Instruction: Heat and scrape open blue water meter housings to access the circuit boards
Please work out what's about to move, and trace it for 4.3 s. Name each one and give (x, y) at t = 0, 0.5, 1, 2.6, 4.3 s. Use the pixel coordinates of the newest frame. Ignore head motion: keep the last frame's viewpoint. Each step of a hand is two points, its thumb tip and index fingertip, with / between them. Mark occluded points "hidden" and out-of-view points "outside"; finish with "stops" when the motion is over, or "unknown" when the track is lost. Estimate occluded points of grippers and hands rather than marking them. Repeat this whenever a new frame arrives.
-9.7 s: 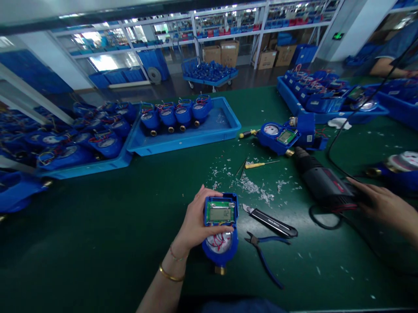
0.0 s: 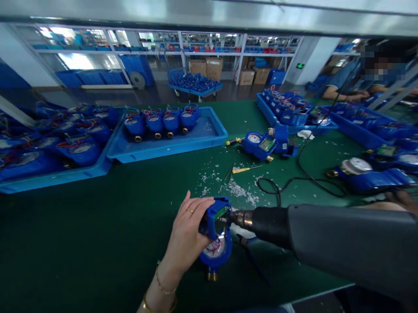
gray and red heat gun: hidden (328, 217) (299, 204) (297, 199) (297, 199)
black utility knife: (246, 234) (246, 234) (246, 234) (264, 231) (260, 235)
left hand: (216, 223)/(217, 202) (220, 222)/(210, 199) (222, 232)/(213, 204) (228, 236)/(223, 209) (227, 235)/(222, 210)

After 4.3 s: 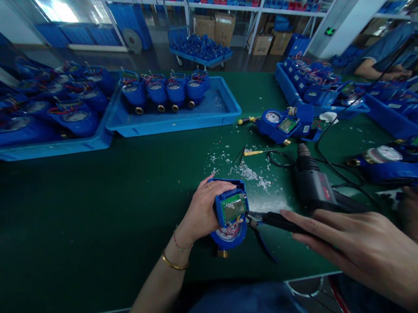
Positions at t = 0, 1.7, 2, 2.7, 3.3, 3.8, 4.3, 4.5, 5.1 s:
black utility knife: (284, 223) (290, 220) (291, 227) (291, 230) (289, 238) (279, 241) (292, 228) (289, 226) (289, 227)
left hand: (240, 218)/(237, 192) (247, 224)/(248, 200) (248, 225)/(248, 200) (249, 226)/(249, 200) (248, 224)/(248, 201) (248, 225)/(244, 197) (244, 220)/(244, 197) (244, 219)/(244, 198) (247, 225)/(247, 201)
right hand: (304, 240)/(285, 213) (295, 220)/(285, 227) (311, 239)/(287, 220) (303, 240)/(284, 221) (309, 251)/(290, 227) (289, 252)/(284, 229) (311, 241)/(289, 217) (307, 238)/(286, 216) (300, 232)/(278, 217)

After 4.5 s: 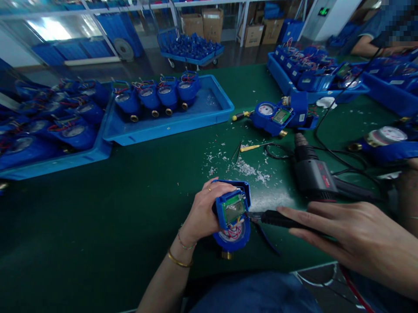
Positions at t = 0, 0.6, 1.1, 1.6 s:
black utility knife: (283, 219) (284, 219) (281, 224) (280, 233)
left hand: (241, 215)/(239, 194) (244, 221)/(242, 197) stops
right hand: (300, 230)/(280, 209) (293, 224)/(273, 211) (302, 236)/(280, 217) (292, 250)/(277, 224)

